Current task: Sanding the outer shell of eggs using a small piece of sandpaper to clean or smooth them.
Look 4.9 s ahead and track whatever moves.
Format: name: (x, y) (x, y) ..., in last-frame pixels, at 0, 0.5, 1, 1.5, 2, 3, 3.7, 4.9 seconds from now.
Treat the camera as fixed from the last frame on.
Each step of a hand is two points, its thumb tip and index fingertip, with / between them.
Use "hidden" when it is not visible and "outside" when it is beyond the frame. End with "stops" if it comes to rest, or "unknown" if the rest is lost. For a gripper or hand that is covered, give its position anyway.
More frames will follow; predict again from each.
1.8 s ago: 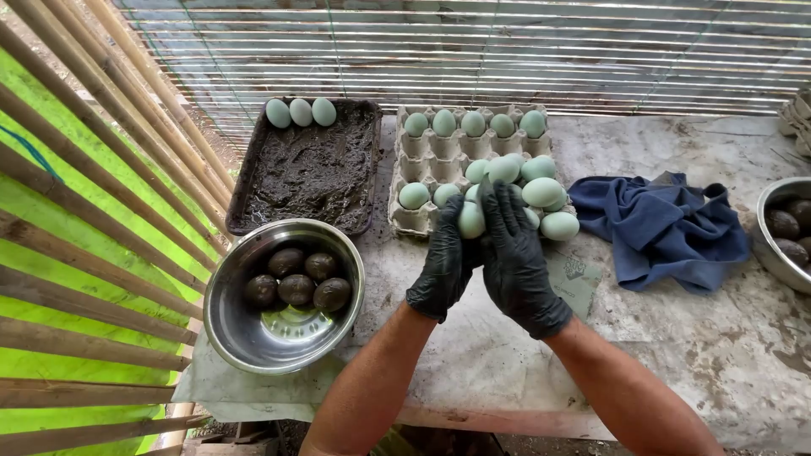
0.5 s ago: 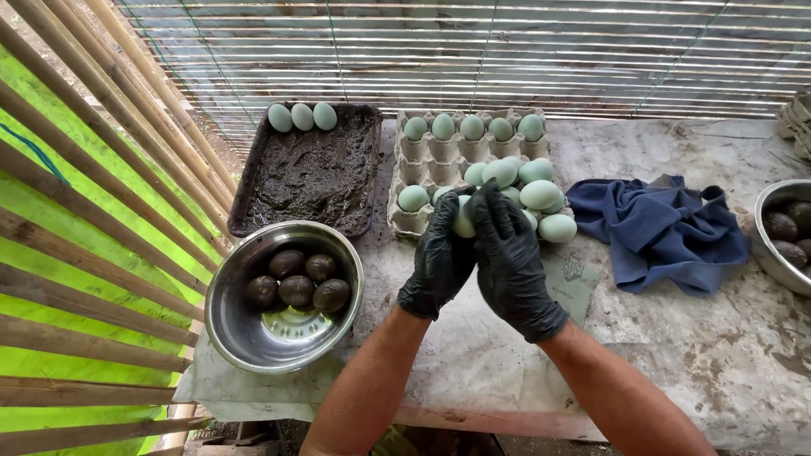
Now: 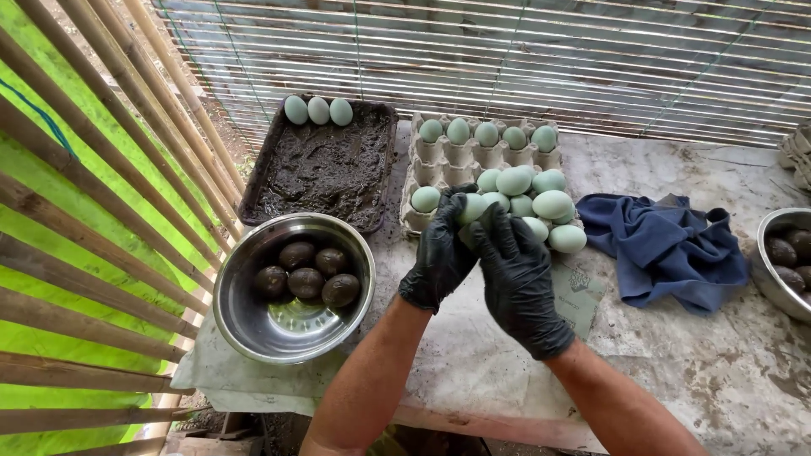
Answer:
pale green egg: (473, 210) (472, 213) (472, 215) (473, 208) (479, 222) (480, 222) hidden (481, 229)
small piece of sandpaper: (474, 231) (483, 215) (482, 218) (465, 234) (492, 209) (494, 204) (486, 219) (501, 208)
left hand: (492, 203)/(481, 178) (483, 201)/(483, 194) (472, 198)/(474, 184) (465, 182)/(474, 180) (486, 205)/(488, 194) (482, 205)/(484, 191) (484, 209)/(486, 195) (487, 202)/(493, 198)
right hand: (483, 257)/(470, 224) (484, 245)/(474, 212) (489, 250)/(482, 218) (476, 253)/(462, 224) (491, 240)/(483, 208) (487, 239)/(487, 205) (488, 246)/(479, 217) (490, 249)/(497, 205)

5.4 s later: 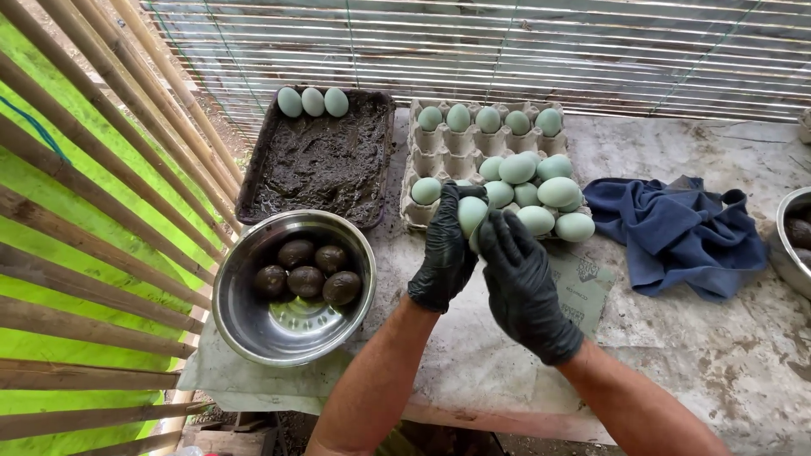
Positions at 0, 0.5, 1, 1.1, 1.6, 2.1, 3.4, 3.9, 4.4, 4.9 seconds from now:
pale green egg: (473, 215) (485, 226) (476, 215) (485, 223) (465, 218) (468, 233) hidden (477, 241) (462, 225) (477, 231)
small piece of sandpaper: (478, 237) (499, 201) (476, 233) (497, 198) (470, 242) (477, 218) (467, 232) (483, 216) (470, 238) (485, 217)
left hand: (457, 183)/(480, 187) (477, 178)/(495, 193) (459, 183)/(483, 198) (463, 187)/(490, 202) (442, 186)/(481, 199) (436, 195)/(484, 206) (427, 179)/(485, 191) (436, 195)/(488, 205) (445, 192)/(474, 194) (458, 183)/(491, 201)
right hand: (483, 263)/(478, 226) (492, 233)/(490, 192) (478, 256)/(471, 222) (490, 236)/(489, 196) (480, 270)/(464, 236) (480, 257)/(467, 216) (484, 264)/(463, 233) (494, 258)/(478, 219) (485, 273)/(462, 242) (488, 249)/(480, 214)

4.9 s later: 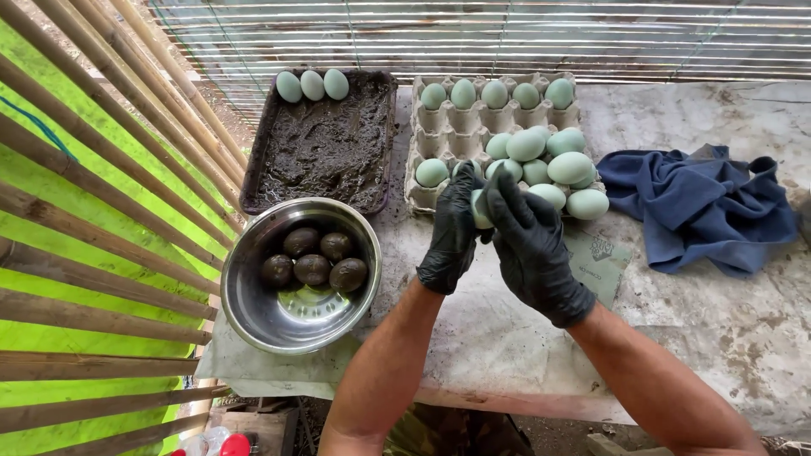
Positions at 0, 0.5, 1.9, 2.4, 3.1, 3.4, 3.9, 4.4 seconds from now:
pale green egg: (482, 209) (475, 196) (457, 190) (467, 194) (477, 197) (473, 196) (477, 200) (467, 190)
small piece of sandpaper: (488, 194) (481, 218) (526, 177) (527, 175) (478, 209) (480, 213) (488, 187) (470, 211)
left hand: (460, 159)/(496, 177) (486, 180)/(488, 176) (410, 171)/(455, 174) (444, 166)/(476, 170) (485, 175)/(493, 175) (474, 170)/(485, 173) (463, 161)/(479, 168) (447, 168)/(472, 165)
right hand: (493, 228)/(483, 191) (480, 251)/(474, 212) (524, 214)/(534, 166) (522, 212)/(522, 167) (472, 247)/(457, 216) (462, 227)/(471, 214) (482, 222)/(482, 176) (471, 246)/(467, 209)

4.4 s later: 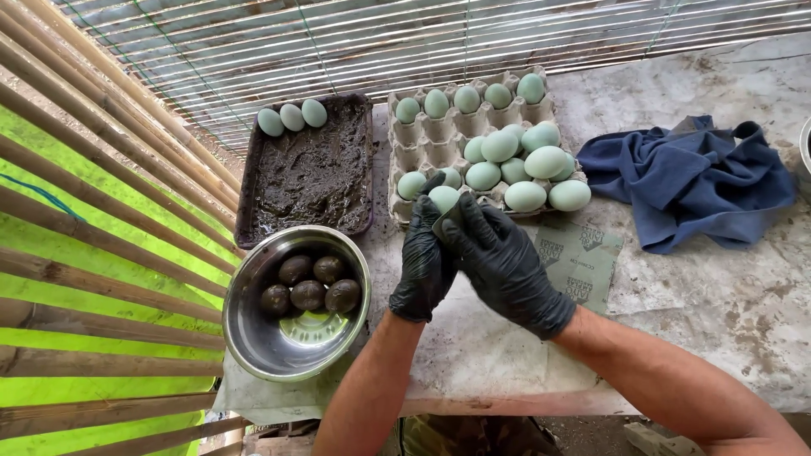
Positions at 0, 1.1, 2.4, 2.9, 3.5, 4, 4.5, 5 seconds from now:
pale green egg: (444, 201) (450, 202) (451, 208) (451, 225) (441, 210) (449, 209) (459, 223) (441, 214)
small piece of sandpaper: (449, 222) (466, 197) (503, 181) (452, 204) (446, 227) (448, 224) (468, 189) (441, 240)
left hand: (421, 183)/(446, 176) (463, 201)/(445, 173) (437, 195)/(447, 185) (427, 200)/(456, 197) (421, 191)/(452, 189) (439, 203)/(454, 186) (443, 200)/(460, 190) (436, 193)/(450, 185)
right hand: (455, 256)/(444, 221) (470, 226)/(459, 186) (507, 205)/(493, 164) (460, 238)/(442, 205) (453, 276)/(440, 229) (448, 272)/(437, 231) (462, 248)/(457, 198) (441, 294)/(437, 247)

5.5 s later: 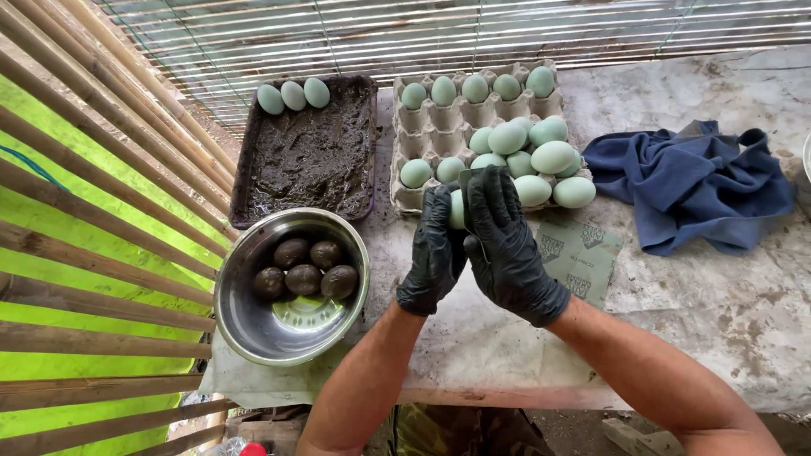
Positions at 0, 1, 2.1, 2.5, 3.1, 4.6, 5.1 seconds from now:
small piece of sandpaper: (474, 182) (473, 180) (452, 206) (460, 208) (449, 200) (474, 192) (467, 180)
left hand: (450, 185)/(461, 179) (449, 186)/(460, 183) (460, 190)/(473, 182) (462, 192)/(465, 178) (453, 189)/(463, 184) (440, 191)/(451, 192) (452, 193)/(463, 196)
right hand: (465, 241)/(467, 190) (475, 232)/(458, 195) (447, 268)/(436, 228) (461, 266)/(449, 227) (449, 261)/(434, 221) (474, 257)/(457, 212) (469, 255)/(461, 196)

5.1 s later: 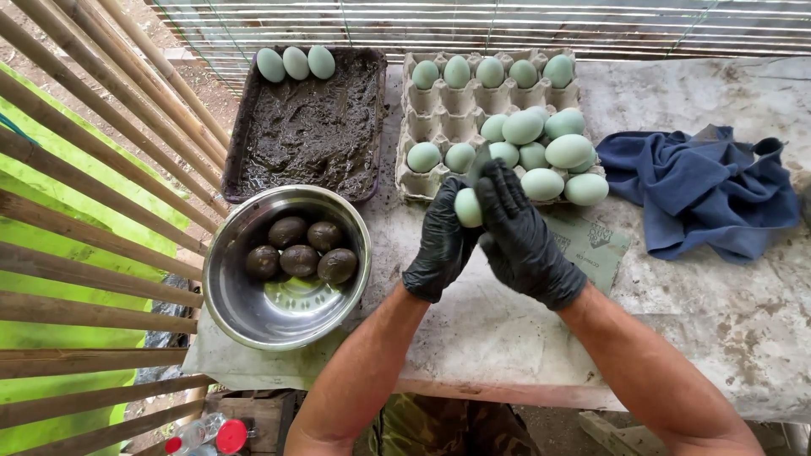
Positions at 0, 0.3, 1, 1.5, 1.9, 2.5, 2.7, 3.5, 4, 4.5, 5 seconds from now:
pale green egg: (469, 206) (467, 217) (471, 226) (459, 208) (449, 194) (451, 198) (452, 197) (458, 211) (459, 208) (459, 205) (451, 194)
small piece of sandpaper: (479, 167) (470, 177) (460, 190) (441, 210) (463, 200) (467, 175) (481, 188) (474, 176) (456, 203) (481, 177) (463, 201)
left hand: (458, 179)/(470, 183) (447, 181)/(460, 186) (459, 185)/(473, 186) (445, 181)/(454, 182) (452, 179)/(459, 184) (474, 187)/(472, 186) (466, 184)/(466, 185) (465, 187)/(470, 194) (457, 183)/(466, 194) (451, 176)/(466, 190) (442, 175)/(462, 191)
right hand: (475, 246)/(472, 183) (478, 248)/(468, 189) (489, 250)/(461, 200) (468, 274)/(439, 232) (471, 263)/(454, 215) (454, 243)/(448, 191) (471, 250)/(468, 199) (468, 244)/(468, 190) (457, 269)/(446, 222) (473, 232)/(471, 183) (461, 255)/(451, 209)

